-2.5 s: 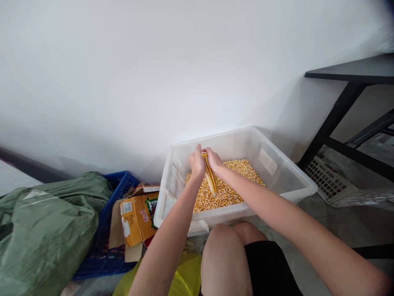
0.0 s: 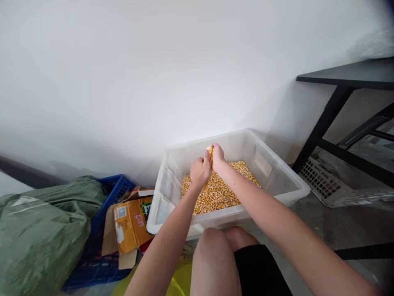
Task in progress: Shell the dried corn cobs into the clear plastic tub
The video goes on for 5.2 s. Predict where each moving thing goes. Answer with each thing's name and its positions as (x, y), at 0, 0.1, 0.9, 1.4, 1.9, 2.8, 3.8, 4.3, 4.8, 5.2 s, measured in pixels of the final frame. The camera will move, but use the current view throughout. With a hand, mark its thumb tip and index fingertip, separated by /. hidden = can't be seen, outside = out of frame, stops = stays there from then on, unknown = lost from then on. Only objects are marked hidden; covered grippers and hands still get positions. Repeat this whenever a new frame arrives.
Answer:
partly shelled yellow corn cob: (208, 164) (207, 166) (209, 169) (209, 174) (208, 170) (214, 164) (216, 164) stops
left hand: (208, 153)/(209, 165) (209, 153)/(208, 165) (211, 155)/(209, 164) (205, 155)/(207, 166) (211, 155)/(210, 167) (214, 158)/(211, 170) (218, 160)/(213, 169) (210, 160)/(211, 170) (217, 160)/(213, 173) (203, 154)/(209, 169)

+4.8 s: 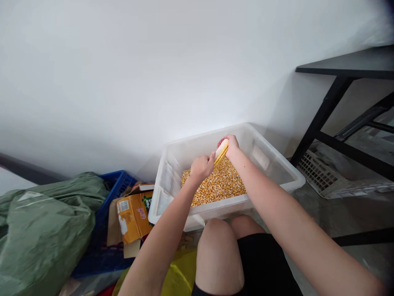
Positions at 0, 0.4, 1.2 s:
partly shelled yellow corn cob: (217, 157) (215, 156) (222, 148)
left hand: (215, 154)/(211, 168) (201, 148)/(208, 163) (207, 152)/(210, 157)
right hand: (224, 137)/(225, 139) (222, 136)/(222, 137) (237, 134)/(236, 135)

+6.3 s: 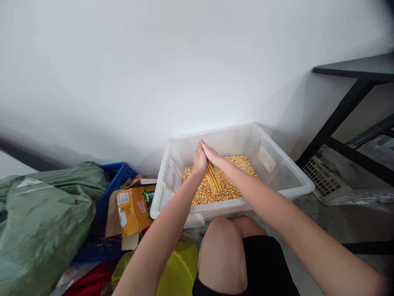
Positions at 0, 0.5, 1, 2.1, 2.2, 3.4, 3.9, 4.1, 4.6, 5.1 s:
partly shelled yellow corn cob: (211, 174) (214, 162) (218, 157) (218, 160) (216, 161) (214, 154) (214, 154) (215, 154) (212, 159) (211, 162)
left hand: (199, 143)/(206, 147) (218, 154)/(208, 144) (224, 164)/(218, 145) (226, 164)/(216, 144) (224, 164)/(216, 147) (217, 145)/(214, 144) (214, 145)/(213, 143) (215, 146)/(213, 143) (208, 144)/(213, 146) unknown

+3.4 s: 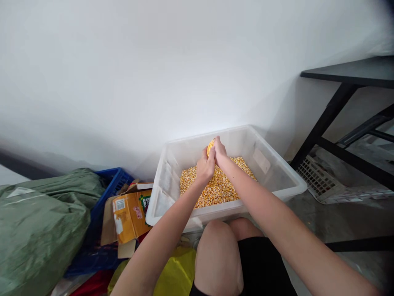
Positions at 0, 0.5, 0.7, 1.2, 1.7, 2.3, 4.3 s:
partly shelled yellow corn cob: (210, 157) (210, 157) (211, 158) (209, 163) (207, 165) (205, 165) (195, 167)
left hand: (213, 149)/(211, 147) (210, 149)/(209, 146) (211, 149)/(209, 147) (204, 148)/(210, 149) unknown

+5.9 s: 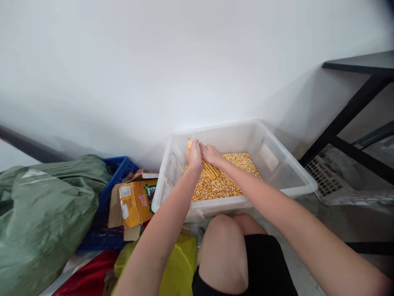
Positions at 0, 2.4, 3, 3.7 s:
partly shelled yellow corn cob: (203, 161) (190, 153) (193, 149) (196, 148)
right hand: (199, 142)/(201, 155) (195, 151)/(196, 160) (205, 145)/(205, 150) (199, 144)/(202, 158)

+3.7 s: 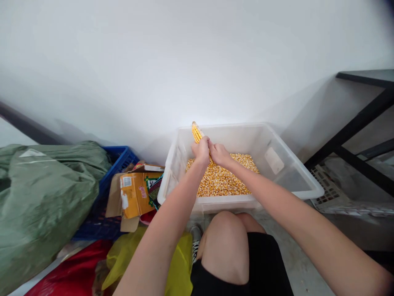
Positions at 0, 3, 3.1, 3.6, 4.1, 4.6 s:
partly shelled yellow corn cob: (203, 144) (198, 145) (197, 144) (197, 142) (200, 146) (194, 146)
left hand: (208, 139)/(205, 141) (202, 133)/(200, 141) (201, 133)/(199, 141) (201, 133)/(199, 140) (198, 135)/(199, 141) (186, 136)/(193, 140)
right hand: (207, 140)/(207, 154) (199, 144)/(205, 156) (199, 144)/(205, 156) (200, 144)/(204, 154) (213, 146)/(213, 156) (199, 148)/(203, 154)

